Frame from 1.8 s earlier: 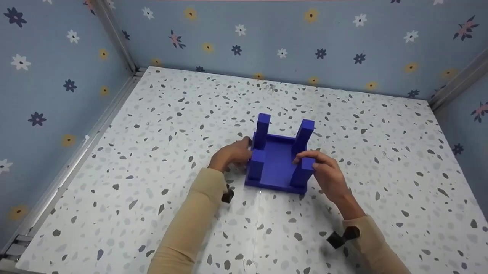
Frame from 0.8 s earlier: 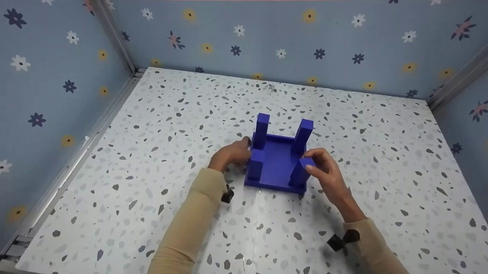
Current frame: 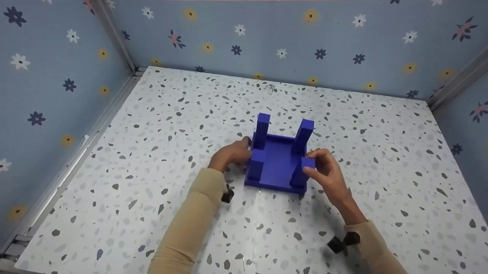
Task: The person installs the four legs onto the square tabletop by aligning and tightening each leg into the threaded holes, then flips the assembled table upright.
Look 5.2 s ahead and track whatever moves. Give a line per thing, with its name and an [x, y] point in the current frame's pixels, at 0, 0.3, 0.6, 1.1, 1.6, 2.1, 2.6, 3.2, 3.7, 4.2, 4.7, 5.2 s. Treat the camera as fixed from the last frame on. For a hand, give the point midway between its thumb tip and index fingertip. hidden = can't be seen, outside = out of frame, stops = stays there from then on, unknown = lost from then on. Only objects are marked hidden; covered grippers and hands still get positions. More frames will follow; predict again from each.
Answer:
right hand: [301, 159] [301, 157] [303, 156] [300, 157] [300, 157] [299, 158] [300, 158] [299, 157] [303, 150] [307, 148] [306, 151] [303, 154]

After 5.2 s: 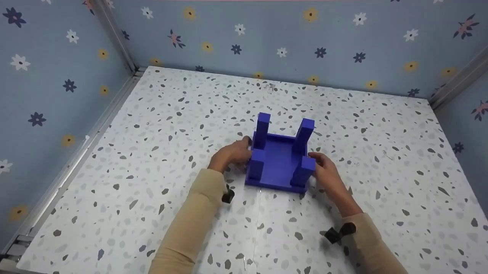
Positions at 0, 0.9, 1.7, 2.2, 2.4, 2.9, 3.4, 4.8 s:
blue square tabletop with attached legs: [278, 162] [279, 161] [283, 155] [295, 141] [301, 137] [308, 139] [306, 135] [300, 141]
blue screw-in table leg: [303, 171] [304, 172] [308, 183] [308, 184] [310, 181] [312, 168] [312, 163] hidden
left hand: [251, 145] [250, 142] [253, 136] [258, 126] [261, 123] [267, 126] [266, 128] [264, 136]
right hand: [303, 153] [302, 152] [307, 151] [318, 142] [325, 139] [332, 142] [329, 140] [322, 149]

